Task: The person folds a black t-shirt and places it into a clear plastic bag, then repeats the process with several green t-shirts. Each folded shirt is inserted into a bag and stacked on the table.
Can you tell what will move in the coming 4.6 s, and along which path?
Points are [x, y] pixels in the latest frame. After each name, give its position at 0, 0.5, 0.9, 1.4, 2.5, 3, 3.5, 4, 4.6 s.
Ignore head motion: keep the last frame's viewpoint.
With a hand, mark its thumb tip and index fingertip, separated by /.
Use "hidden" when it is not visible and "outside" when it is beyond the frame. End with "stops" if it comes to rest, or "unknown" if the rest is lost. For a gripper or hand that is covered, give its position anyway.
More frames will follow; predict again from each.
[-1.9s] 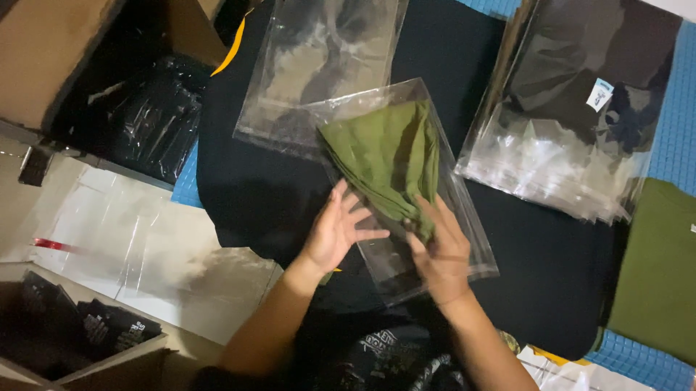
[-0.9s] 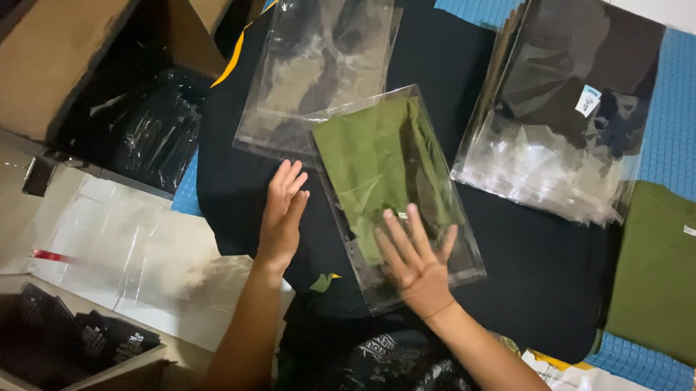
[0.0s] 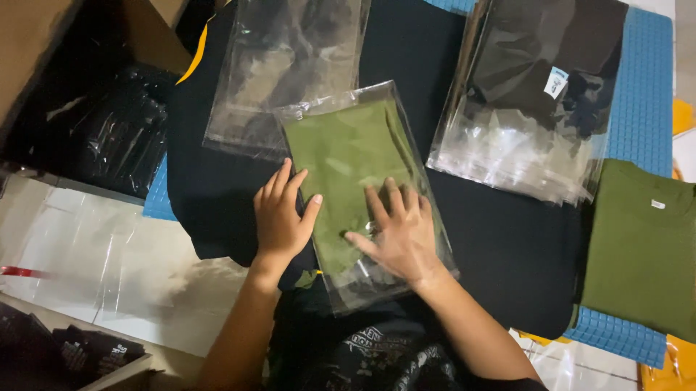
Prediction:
folded green t-shirt with white label: [355, 182] [359, 173] [357, 170] [359, 174] [348, 141] stops
clear plastic bag: [364, 195] [367, 191] [365, 187] [366, 188] [345, 161] [345, 160] [348, 157] [349, 163] [347, 166]
left hand: [319, 198]/[305, 171] [322, 197]/[310, 171] [318, 196]/[307, 169] [316, 195]/[301, 169] [369, 292]/[379, 273] [386, 249]/[366, 204] [385, 246]/[377, 197] [361, 302]/[354, 270] [307, 149]/[283, 141]
right hand: [349, 233]/[372, 188] [336, 185]/[375, 133] [331, 184]/[353, 135] [365, 280]/[360, 238] [398, 245]/[389, 230] [396, 249]/[388, 233] [399, 249]/[392, 233] [399, 257]/[390, 244] [420, 200]/[423, 185]

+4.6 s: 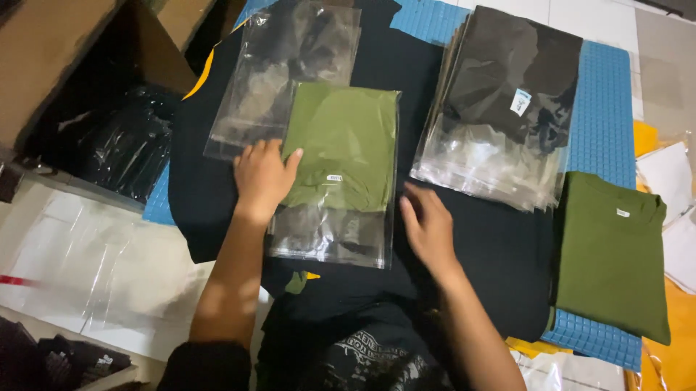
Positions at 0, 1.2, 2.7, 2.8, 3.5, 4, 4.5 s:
folded green t-shirt with white label: [340, 148] [546, 57] [502, 67] [513, 63] [517, 82] stops
clear plastic bag: [337, 174] [530, 87] [492, 100] [501, 97] [507, 110] stops
folded green t-shirt with white label: [612, 255] [612, 255] [612, 255] [612, 255] [612, 255] [608, 253] [528, 265]
left hand: [300, 154]/[278, 147] [486, 17]/[472, 15] [462, 75]/[454, 52] [461, 75]/[453, 53] [409, 61]/[420, 59] [398, 125]/[398, 118] [437, 257]/[446, 242]
right hand: [401, 200]/[405, 187] [607, 77]/[611, 78] [549, 4]/[547, 8] [584, 17]/[579, 18] [562, 311]/[597, 267] [621, 296]/[641, 286] [475, 259]/[490, 255]

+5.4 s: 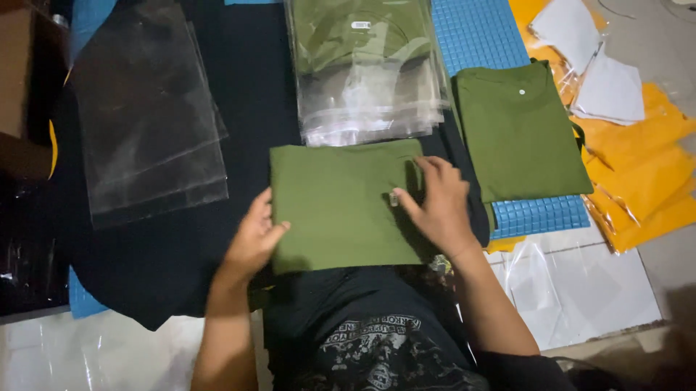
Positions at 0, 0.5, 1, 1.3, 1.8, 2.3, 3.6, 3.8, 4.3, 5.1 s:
folded green t-shirt with white label: [350, 205] [307, 201] [273, 206] [271, 209] [248, 201] [266, 178] [316, 157] [324, 155] [343, 155] [287, 276]
clear plastic bag: [150, 109] [150, 109] [150, 109] [150, 109] [150, 109] [150, 109] [165, 147] [164, 151] [182, 154] [211, 146]
left hand: [287, 223]/[272, 187] [250, 198]/[232, 180] [197, 192]/[162, 177] [249, 247]/[214, 224] [252, 234]/[252, 209] [159, 225]/[159, 198] [170, 224]/[121, 184] [163, 222]/[97, 174] [152, 212]/[81, 170] [172, 205]/[172, 204]
right hand: [396, 190]/[418, 160] [355, 177]/[366, 149] [332, 191]/[341, 180] [323, 200]/[338, 186] [277, 277]/[273, 203] [321, 211]/[302, 182] [342, 184]/[342, 178] [352, 186]/[351, 179] [369, 194]/[371, 187] [376, 268]/[337, 254]

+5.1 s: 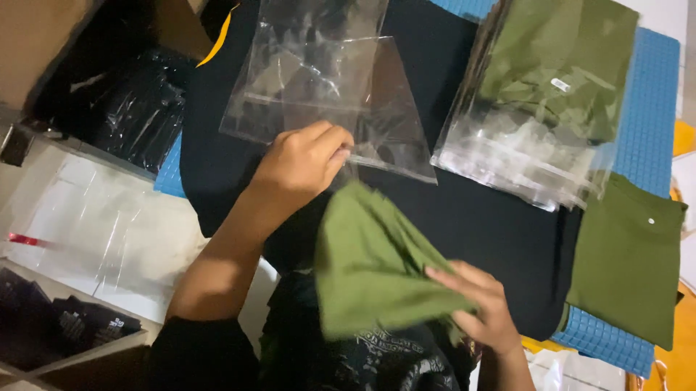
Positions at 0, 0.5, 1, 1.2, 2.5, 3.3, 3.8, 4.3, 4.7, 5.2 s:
folded green t-shirt with white label: [383, 266] [407, 183] [406, 181] [386, 193] [390, 165] [392, 183] [385, 172] [383, 177] [388, 182] [385, 176]
clear plastic bag: [353, 112] [358, 101] [355, 111] [297, 120] [402, 202] [397, 205] [389, 192] [390, 192] [395, 194] [388, 194]
left hand: [342, 152]/[344, 151] [393, 199]/[395, 188] [257, 174]/[283, 150] [284, 169]/[333, 133] [293, 175]/[327, 189] [328, 172]/[318, 149] [331, 179]/[320, 152] [327, 179]/[319, 154] [324, 176]/[319, 157] [331, 179]/[328, 156]
right hand: [460, 306]/[434, 273] [427, 244]/[428, 217] [434, 250]/[437, 222] [424, 265]/[426, 229] [384, 228]/[390, 196] [362, 237]/[382, 185] [353, 209]/[379, 163] [368, 258]/[372, 207] [356, 256]/[339, 224] [369, 224]/[381, 183]

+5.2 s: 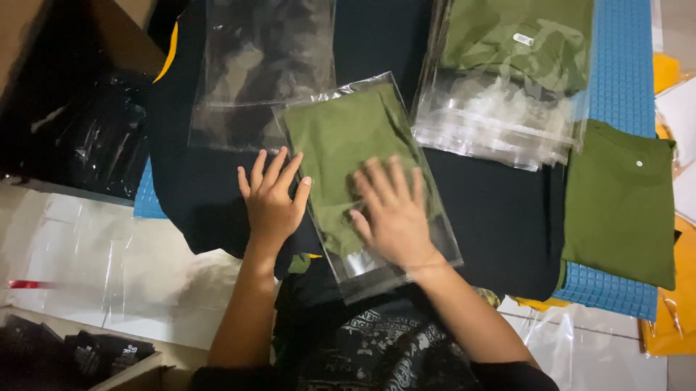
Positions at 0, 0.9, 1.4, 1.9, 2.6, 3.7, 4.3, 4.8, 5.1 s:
folded green t-shirt with white label: [359, 168] [351, 168] [353, 168] [339, 139] [341, 141] [340, 129] [338, 141] [337, 100] [487, 17]
clear plastic bag: [367, 185] [364, 183] [362, 184] [341, 161] [342, 164] [343, 156] [344, 173] [341, 134] [476, 64]
left hand: [306, 179]/[300, 156] [311, 182]/[301, 154] [311, 173]/[304, 144] [339, 207]/[334, 185] [411, 260]/[388, 217] [297, 176]/[281, 179] [295, 186]/[279, 169] [289, 164]/[268, 122] [408, 48]/outside
right hand: [351, 219]/[355, 176] [329, 179]/[344, 126] [368, 261]/[355, 211] [399, 267]/[393, 209] [414, 235]/[400, 207] [426, 164]/[422, 173] [392, 166]/[399, 159] [408, 157]/[418, 132] [578, 55]/[607, 25]

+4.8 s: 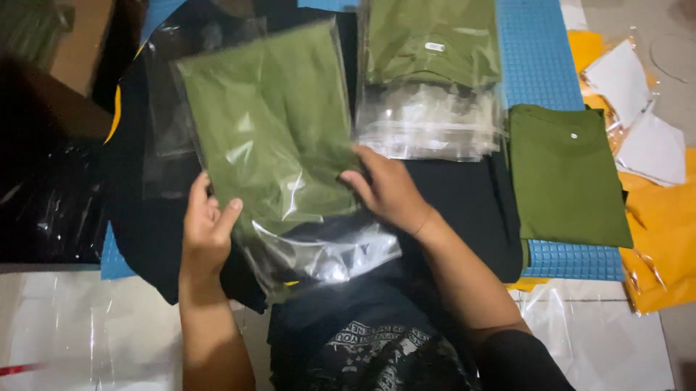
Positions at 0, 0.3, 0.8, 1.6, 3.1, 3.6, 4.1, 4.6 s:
folded green t-shirt with white label: [274, 130] [387, 35] [435, 18] [422, 29] [424, 31] [426, 24] stops
clear plastic bag: [287, 161] [390, 76] [434, 52] [417, 66] [415, 68] [421, 61] stops
folded green t-shirt with round sticker: [568, 176] [568, 176] [568, 176] [568, 176] [568, 176] [557, 172] [576, 208] [617, 268]
left hand: [239, 199]/[212, 163] [320, 74]/[296, 26] [385, 50]/[370, 29] [375, 44]/[368, 25] [375, 51]/[367, 33] [379, 50]/[377, 30] [332, 101]/[326, 83] [370, 212]/[380, 202]
right hand: [344, 172]/[349, 147] [468, 55]/[484, 25] [486, 2]/outside outside outside [577, 147]/[601, 141] [606, 212]/[648, 218] [673, 281]/[674, 266]

